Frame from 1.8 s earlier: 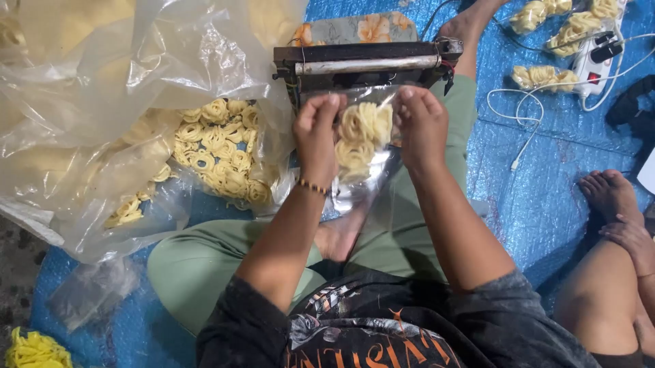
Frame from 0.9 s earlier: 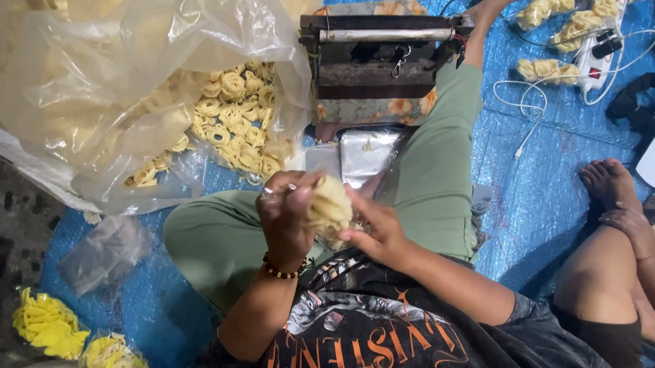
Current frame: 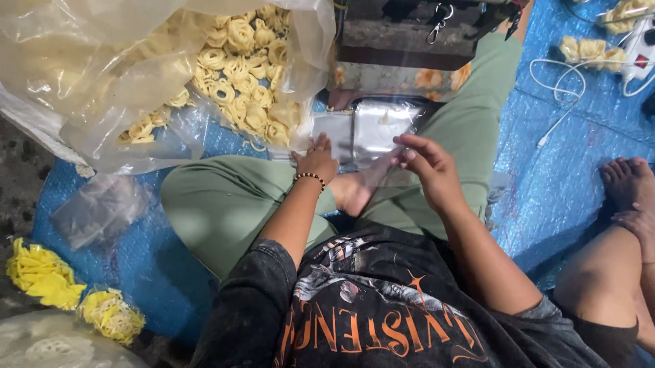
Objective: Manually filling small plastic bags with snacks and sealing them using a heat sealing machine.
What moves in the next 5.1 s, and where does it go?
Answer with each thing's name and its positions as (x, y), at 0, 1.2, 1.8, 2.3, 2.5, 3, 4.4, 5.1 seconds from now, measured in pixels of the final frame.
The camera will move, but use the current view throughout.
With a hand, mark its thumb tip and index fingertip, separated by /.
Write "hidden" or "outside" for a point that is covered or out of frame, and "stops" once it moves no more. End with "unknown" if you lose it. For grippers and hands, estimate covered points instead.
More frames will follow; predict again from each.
small clear plastic bag: (330, 136) (235, 185) (227, 192) (226, 191) (217, 189) (250, 154) (306, 182) (286, 195)
handful of yellow ring crackers: hidden hidden (262, 85) (262, 83) (254, 76) (249, 114) (308, 157) (288, 171)
left hand: (334, 159)/(328, 141) (196, 196)/(204, 182) (203, 188)/(206, 190) (196, 187)/(194, 183) (190, 179)/(189, 180) (234, 132)/(232, 120) (301, 168)/(296, 127) (276, 181)/(276, 136)
right hand: (409, 153)/(405, 135) (289, 70)/(265, 31) (271, 108)/(262, 88) (277, 108)/(265, 92) (265, 92)/(254, 78) (265, 142)/(249, 110) (299, 179)/(296, 140) (299, 189)/(288, 158)

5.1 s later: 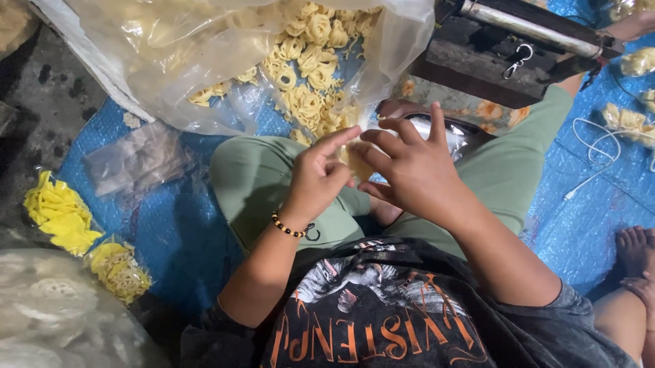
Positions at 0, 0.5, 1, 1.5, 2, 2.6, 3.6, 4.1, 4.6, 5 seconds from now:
small clear plastic bag: (350, 184) (327, 194) (330, 211) (293, 166) (326, 182) (337, 200) (332, 218) (326, 201) (327, 201) (304, 200)
handful of yellow ring crackers: (358, 162) (329, 188) (331, 210) (293, 167) (327, 181) (329, 211) hidden hidden hidden hidden
small clump of yellow ring crackers: hidden hidden hidden (305, 84) (333, 110) (341, 173) (342, 215) (332, 194) (336, 190) (311, 177)
few yellow ring crackers: hidden hidden hidden hidden hidden hidden (293, 110) (325, 113) (306, 108) (301, 103)
left hand: (342, 168)/(357, 125) (342, 188)/(335, 156) (329, 236)/(336, 189) (296, 177)/(287, 139) (332, 206)/(323, 152) (340, 220)/(332, 176) (319, 217)/(331, 204) (328, 222)/(326, 177) (328, 224)/(330, 183) (308, 212)/(304, 175)
right hand: (363, 181)/(365, 149) (360, 166)/(356, 152) (356, 70)/(360, 29) (310, 93)/(308, 74) (339, 117)/(319, 102) (349, 154)/(326, 155) (297, 120)/(290, 102) (334, 117)/(325, 103) (308, 123)/(301, 100) (307, 113)/(303, 96)

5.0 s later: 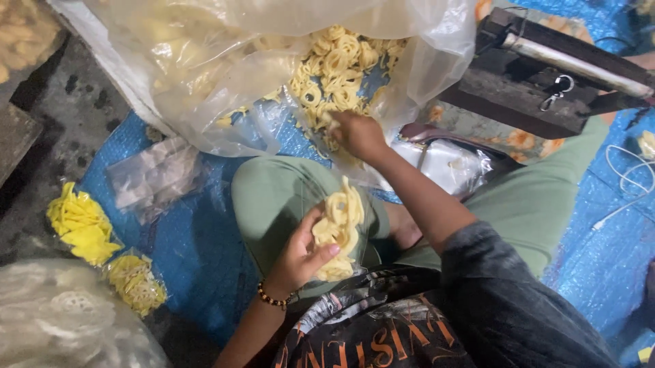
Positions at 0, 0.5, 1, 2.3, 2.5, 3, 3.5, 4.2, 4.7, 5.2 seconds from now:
small clear plastic bag: (336, 235) (411, 238) (429, 279) (463, 244) (485, 236) (488, 238) (496, 228) (566, 148) (534, 121) (539, 125)
few yellow ring crackers: (330, 123) (450, 202) (434, 255) hidden hidden hidden hidden hidden hidden hidden
left hand: (341, 250)/(336, 207) (412, 254)/(416, 199) (430, 259)/(426, 223) (471, 236)/(460, 196) (496, 241)/(492, 182) (482, 211)/(484, 201) (467, 191)/(470, 188) (552, 107)/(551, 107) (525, 63)/(526, 64) (535, 69)/(531, 70)
right hand: (335, 133)/(331, 115) (476, 209)/(436, 191) (468, 289)/(446, 253) (487, 234)/(487, 215) (534, 227)/(528, 189) (521, 221)/(522, 212) (549, 221)/(550, 221) (628, 123)/(616, 122) (599, 95)/(593, 90) (606, 99)/(600, 98)

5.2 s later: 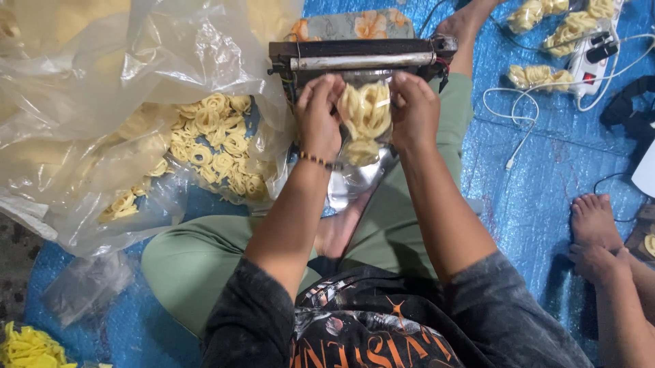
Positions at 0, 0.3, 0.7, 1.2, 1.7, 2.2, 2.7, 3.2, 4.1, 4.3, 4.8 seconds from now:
small clear plastic bag: (364, 117) (350, 163) (291, 252) outside hidden hidden hidden hidden hidden hidden hidden
small clear plastic bag: hidden hidden hidden hidden (302, 183) (302, 183) (293, 191) (270, 224) (218, 255) (204, 261) (206, 261)
left hand: (331, 77)/(331, 78) (346, 144)/(348, 142) (221, 241)/(241, 238) outside (320, 206)/(320, 197) (315, 205)/(304, 187) (316, 208)/(307, 191) (220, 240)/(248, 205) (200, 247)/(203, 239) (187, 262)/(181, 252) (177, 264)/(183, 252)
right hand: (403, 76)/(401, 75) (368, 139)/(362, 125) (384, 194)/(368, 195) (311, 336)/(291, 303) (462, 151)/(450, 113) (371, 201)/(363, 182) (355, 216)/(349, 200) (302, 231)/(300, 229) (241, 155)/(245, 157) (218, 131)/(220, 113) (207, 151)/(206, 118)

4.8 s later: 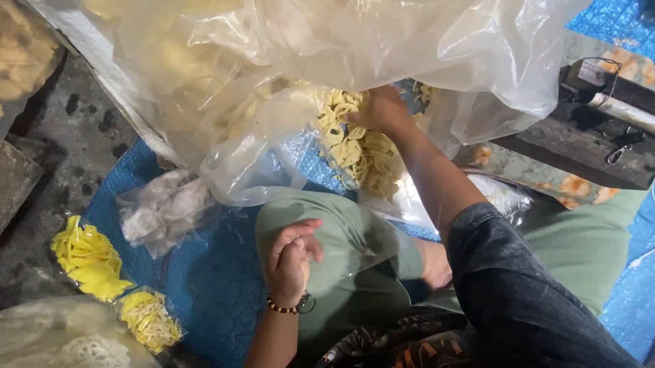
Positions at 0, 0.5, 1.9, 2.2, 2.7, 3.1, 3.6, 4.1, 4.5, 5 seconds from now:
small clear plastic bag: (343, 256) (333, 254) (482, 244) (486, 249) (483, 276) (483, 298) (448, 340) (374, 302) (384, 259) (483, 341)
handful of yellow ring crackers: hidden (352, 112) (547, 202) (556, 224) (532, 273) (484, 276) (430, 331) (371, 301) (380, 262) (447, 335)
small clump of yellow ring crackers: hidden hidden hidden hidden hidden hidden hidden (374, 113) (419, 152) (501, 336)
left hand: (299, 240)/(310, 230) (302, 237)/(308, 226) (473, 251)/(488, 206) (487, 258)/(495, 213) (474, 270)/(491, 223) (460, 273)/(489, 234) (433, 350)/(458, 275) (373, 329)/(369, 265) (392, 294)/(379, 234) (462, 331)/(456, 268)
right hand: (349, 119)/(362, 82) (362, 127)/(358, 100) (516, 226)/(526, 209) (542, 244)/(544, 237) (533, 294)/(510, 281) (482, 284)/(478, 276) (479, 356)/(482, 342) (379, 135)/(373, 121) (424, 152)/(437, 131) (502, 334)/(499, 318)

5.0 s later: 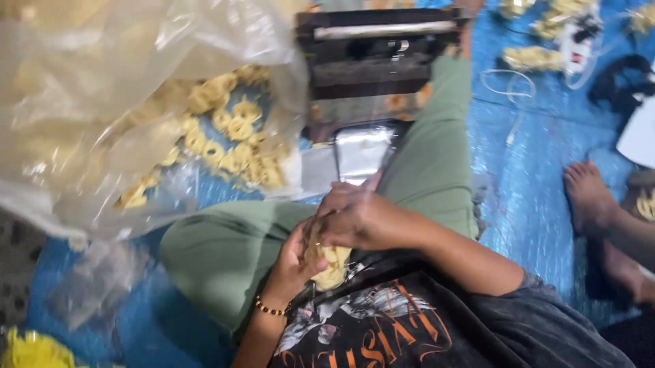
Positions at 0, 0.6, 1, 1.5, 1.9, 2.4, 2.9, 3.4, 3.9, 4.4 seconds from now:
small clear plastic bag: (327, 261) (353, 217) (365, 194) (367, 191) (371, 148) (375, 92) (376, 96) (385, 168) (347, 187) (353, 221)
small clump of yellow ring crackers: (330, 248) (342, 209) hidden hidden hidden hidden hidden hidden hidden hidden
left hand: (330, 263)/(321, 218) (351, 237)/(344, 193) (346, 184)/(346, 162) (327, 162)/(331, 159) (344, 145)/(348, 140) (343, 50)/(342, 54) (342, 54)/(342, 56) (363, 142)/(366, 140) (340, 161)/(328, 134) (319, 206)/(311, 178)
right hand: (324, 246)/(327, 237) (380, 196)/(373, 180) (395, 169)/(393, 164) (407, 163)/(406, 159) (403, 144)/(402, 141) (405, 45)/(403, 47) (410, 47)/(406, 46) (399, 136)/(392, 137) (362, 221)/(357, 162) (372, 238)/(361, 222)

